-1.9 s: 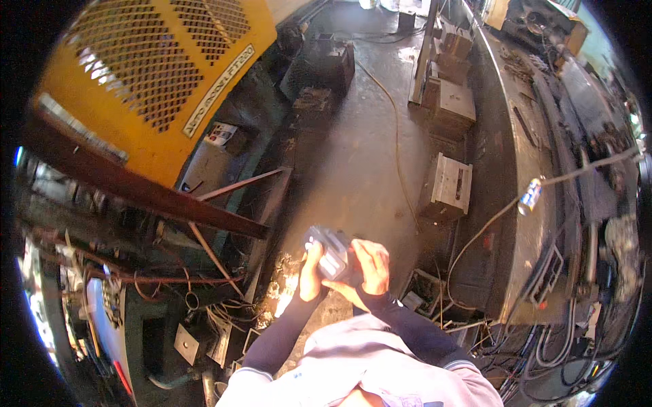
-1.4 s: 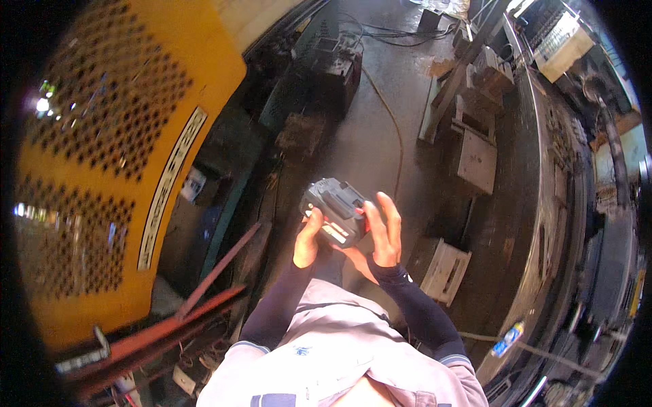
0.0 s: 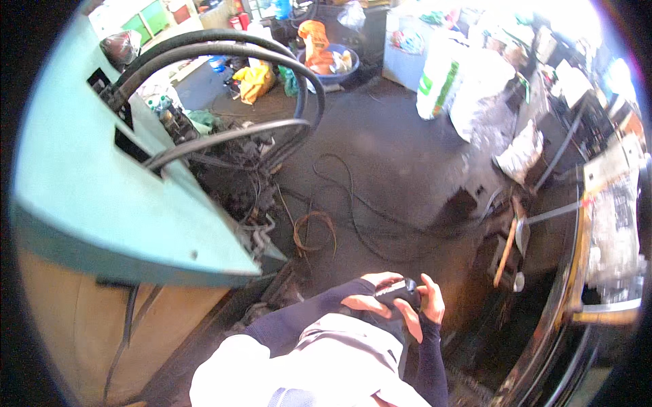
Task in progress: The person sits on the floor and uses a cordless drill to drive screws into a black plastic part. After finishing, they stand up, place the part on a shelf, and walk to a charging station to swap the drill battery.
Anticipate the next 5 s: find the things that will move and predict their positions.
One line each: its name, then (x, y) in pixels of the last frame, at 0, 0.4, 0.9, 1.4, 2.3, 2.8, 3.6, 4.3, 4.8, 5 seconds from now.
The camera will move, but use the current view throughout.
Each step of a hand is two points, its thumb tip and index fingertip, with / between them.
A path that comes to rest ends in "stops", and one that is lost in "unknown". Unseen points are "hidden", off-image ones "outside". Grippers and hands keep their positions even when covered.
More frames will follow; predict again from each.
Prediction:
black Bosch battery pack with red latch: (397, 294) (408, 151) (374, 69) (303, 50) (209, 56) (196, 55) (224, 46) (230, 49) stops
left hand: (387, 314)/(402, 278) (413, 155)/(400, 137) (376, 65)/(365, 57) (308, 43)/(295, 46) (214, 50)/(207, 56) (196, 48)/(197, 51) (222, 40)/(223, 42) (234, 46)/(230, 45) stops
right hand: (396, 301)/(420, 275) (414, 147)/(413, 124) (377, 61)/(373, 51) (305, 39)/(297, 37) (211, 45)/(209, 46) (200, 49)/(197, 43) (221, 43)/(227, 44) (244, 51)/(249, 51) (248, 52)/(255, 48) (249, 49)/(256, 46)

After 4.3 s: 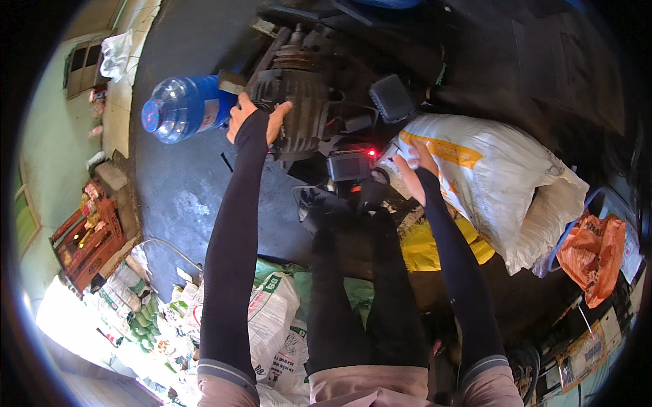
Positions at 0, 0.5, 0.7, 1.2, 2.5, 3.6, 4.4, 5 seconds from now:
black Bosch battery pack with red latch: (263, 114) (265, 123) (263, 127) (265, 126) (265, 126) (268, 120) (464, 167) (409, 189)
black battery pack with small stickers: (391, 98) (385, 91) (402, 95) (420, 197) (482, 212) (513, 193) stops
black battery charger with indicator light: (391, 111) (387, 106) (385, 104) (386, 171) (363, 213) (330, 231) (355, 207) (355, 232)
left hand: (287, 107)/(241, 95) (273, 98)/(228, 101) (249, 102)/(228, 110) (382, 179)/(378, 133) (337, 194)/(357, 193) (324, 215)/(342, 210) (326, 174)/(372, 184) (348, 185)/(387, 225)
right hand: (396, 156)/(412, 139) (378, 108)/(396, 69) (391, 105)/(415, 76) (407, 217)/(448, 172) (499, 201)/(509, 192) (255, 140)/(302, 112) (524, 212)/(449, 167) (422, 217)/(442, 160)

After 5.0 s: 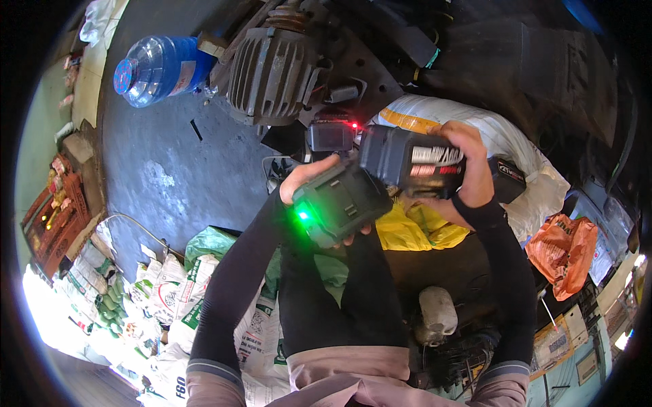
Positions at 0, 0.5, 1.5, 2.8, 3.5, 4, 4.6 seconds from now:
black Bosch battery pack with red latch: (410, 161) (392, 201) (404, 227) (403, 232) (408, 81) (392, 87) (398, 99)
black battery charger with indicator light: (341, 203) (335, 240) (355, 206) (361, 202) (390, 86) (391, 98) (393, 117)
left hand: (336, 154)/(375, 199) (344, 182)/(378, 213) (361, 184)/(379, 179) (367, 173)/(379, 172) (328, 204)/(328, 198) (296, 265)/(291, 261) (271, 284)/(269, 279)
right hand: (415, 192)/(447, 136) (417, 210)/(426, 207) (418, 240)/(406, 187) (421, 215)/(414, 175) (394, 77)/(420, 58) (377, 86)/(405, 67) (479, 161)/(519, 158)

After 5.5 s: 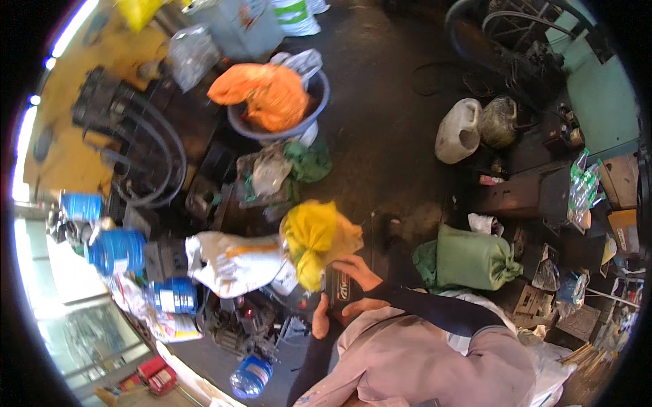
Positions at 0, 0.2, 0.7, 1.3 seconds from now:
black battery pack with small stickers: (344, 285) (388, 193) (397, 14) outside
left hand: (322, 292)/(340, 282) (376, 209)/(362, 195) (368, 11)/(383, 24) outside
right hand: (343, 307)/(336, 263) (396, 183)/(385, 164) (405, 9)/(395, 8) outside

